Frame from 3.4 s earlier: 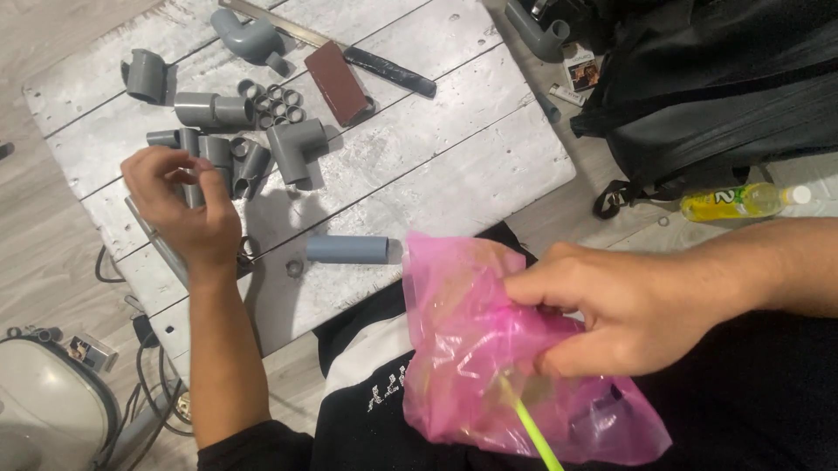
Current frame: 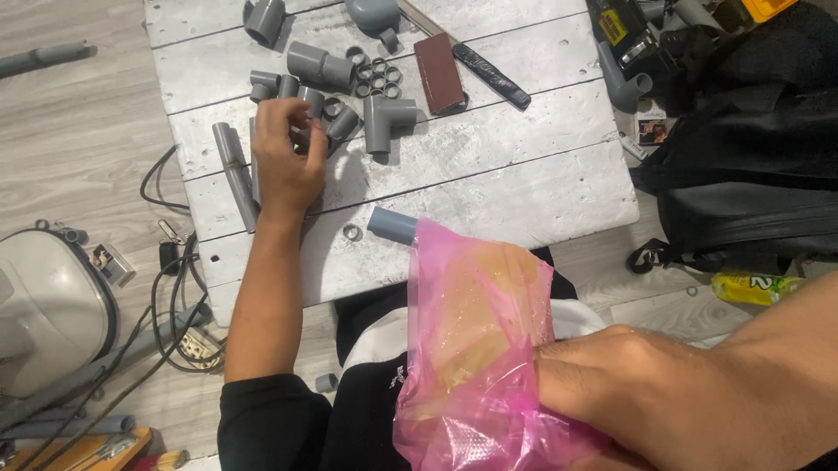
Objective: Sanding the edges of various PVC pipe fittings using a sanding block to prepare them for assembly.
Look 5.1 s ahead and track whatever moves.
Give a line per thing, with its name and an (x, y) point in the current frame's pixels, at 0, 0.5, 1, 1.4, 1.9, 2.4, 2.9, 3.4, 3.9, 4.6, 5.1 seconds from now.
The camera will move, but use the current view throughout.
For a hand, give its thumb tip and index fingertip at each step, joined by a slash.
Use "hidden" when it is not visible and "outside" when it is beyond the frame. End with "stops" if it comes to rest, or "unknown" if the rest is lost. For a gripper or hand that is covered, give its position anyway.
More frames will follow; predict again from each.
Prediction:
pink plastic drink bag with green straw: hidden hidden (482, 361) (535, 348) (700, 368) (667, 349) (682, 338) (681, 335) (572, 339) stops
short gray PVC pipe piece: (339, 127) (340, 125) (340, 126) (334, 124) (338, 119) (334, 119) (328, 113) (325, 114) (321, 117) (324, 81) (329, 74)
long metal blade with black taped handle: (445, 39) (445, 39) (445, 39) (445, 39) (445, 39) (445, 39) (445, 39) (445, 39) (445, 39) (408, 30) (424, 17)
left hand: (314, 120)/(309, 106) (331, 126)/(322, 113) (336, 130)/(323, 116) (347, 136)/(327, 112) (342, 133)/(327, 113) (338, 134)/(325, 118) (333, 127)/(321, 115) (331, 125)/(317, 111) (325, 125)/(310, 112) (327, 90)/(308, 68) (331, 86)/(320, 58)

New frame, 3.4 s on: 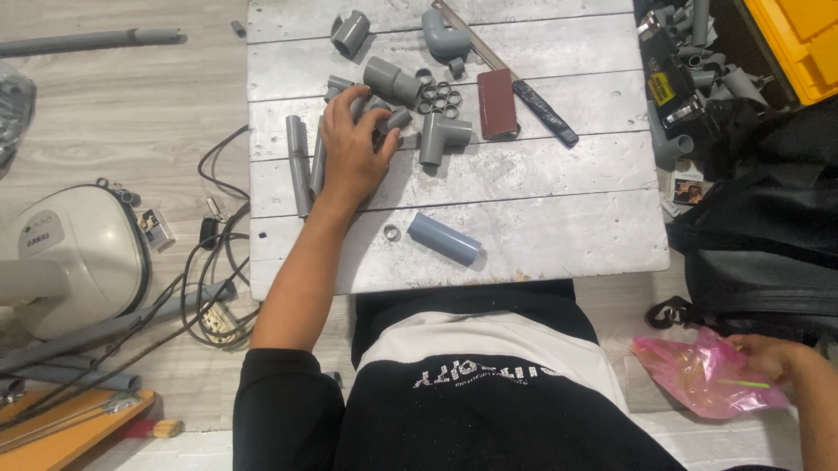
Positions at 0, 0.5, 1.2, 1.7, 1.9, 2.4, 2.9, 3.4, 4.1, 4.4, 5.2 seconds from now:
pink plastic drink bag with green straw: (707, 375) (595, 365) stops
short gray PVC pipe piece: (394, 122) (389, 124) (400, 93) (406, 87) (393, 77) (393, 78) (404, 87) (427, 101) (436, 101) (427, 92) (416, 88)
long metal blade with black taped handle: (503, 71) (503, 71) (484, 62) (502, 52) (509, 39) (489, 56) (464, 64) (452, 64) stops
left hand: (397, 132)/(388, 118) (392, 131)/(382, 117) (402, 100)/(392, 79) (408, 97)/(404, 72) (397, 89)/(392, 64) (397, 89)/(387, 79) (404, 96)/(386, 75) (428, 109)/(406, 81) (433, 111)/(415, 91) (419, 101)/(410, 81) (414, 98)/(415, 81)

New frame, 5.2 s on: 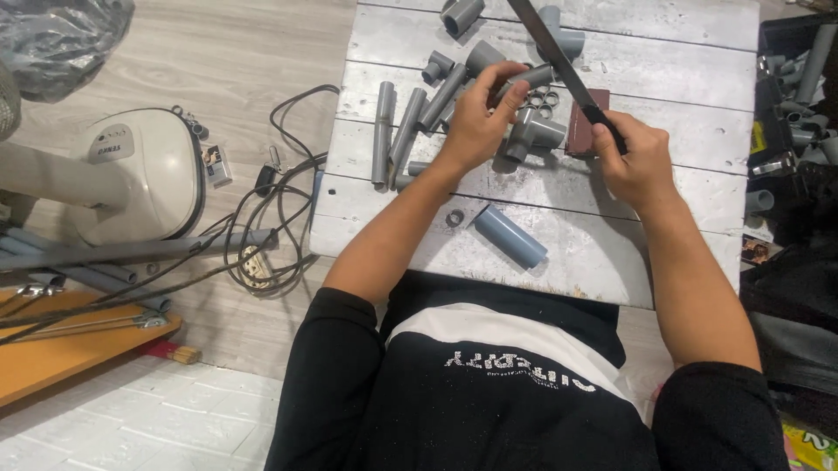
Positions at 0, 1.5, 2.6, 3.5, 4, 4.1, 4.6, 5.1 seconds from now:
short gray PVC pipe piece: (530, 79) (536, 85) (543, 99) (538, 96) (497, 53) (488, 47) (478, 45) (534, 95)
long metal blade with black taped handle: (562, 65) (561, 67) (561, 65) (558, 64) (545, 66) (544, 68) (540, 71) (559, 70)
left hand: (527, 88)/(528, 72) (530, 96)/(530, 79) (537, 105)/(540, 90) (532, 98)/(538, 84) (482, 60)/(491, 42) (472, 55)/(482, 37) (461, 54)/(464, 37) (519, 86)/(531, 80)
right hand: (597, 128)/(595, 118) (591, 130)/(589, 120) (593, 131)/(589, 120) (592, 132)/(588, 123) (589, 134)/(586, 122) (589, 134)/(586, 123) (587, 136)/(586, 124) (583, 134)/(578, 123)

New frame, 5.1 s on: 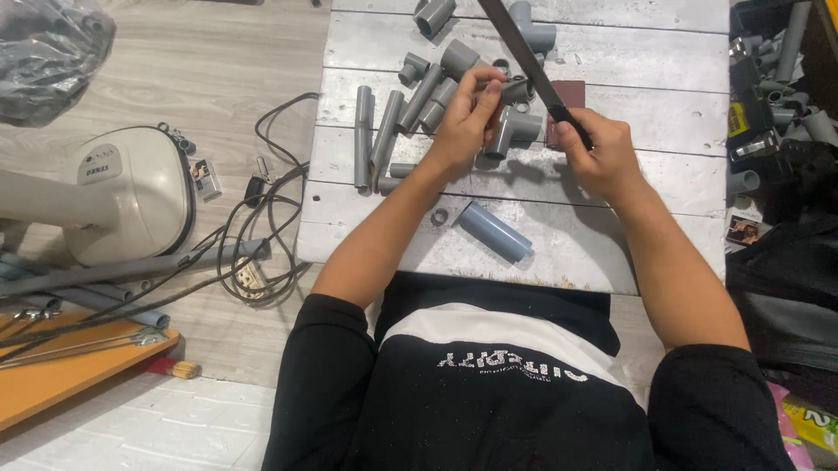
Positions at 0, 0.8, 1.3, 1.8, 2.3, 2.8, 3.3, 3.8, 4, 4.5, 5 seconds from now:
short gray PVC pipe piece: (508, 92) (487, 87) (456, 66) (486, 79) (487, 86) (494, 90) (498, 89) (494, 88) (493, 89) (501, 93) (494, 84)
long metal blade with black taped handle: (530, 65) (505, 59) (519, 53) (502, 56) (499, 62) (502, 59) (504, 56) (520, 46) (521, 50) (509, 58) (502, 50)
left hand: (492, 83)/(504, 78) (472, 78)/(484, 81) (435, 57)/(454, 62) (469, 73)/(487, 81) (469, 75)/(485, 85) (476, 80)/(489, 88) (476, 77)/(490, 88) (478, 80)/(490, 86) (477, 78)/(488, 86) (485, 78)/(494, 86) (477, 73)/(493, 81)
right hand: (559, 127)/(554, 117) (548, 132)/(543, 126) (557, 118)/(545, 124) (554, 128)/(555, 146) (549, 124)/(558, 153) (551, 123)/(559, 148) (554, 119)/(560, 137) (568, 113)/(565, 112) (571, 109)/(567, 119) (562, 110)/(562, 123) (560, 109)/(561, 121)

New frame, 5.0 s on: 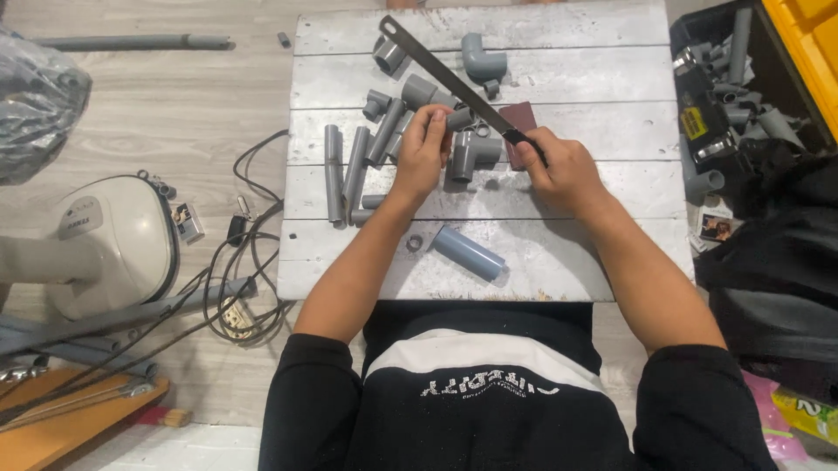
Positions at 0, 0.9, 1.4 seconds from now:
short gray PVC pipe piece: (456, 120) (434, 113) (455, 121)
left hand: (438, 112)/(455, 117) (419, 102)/(438, 105) (441, 114)/(457, 112)

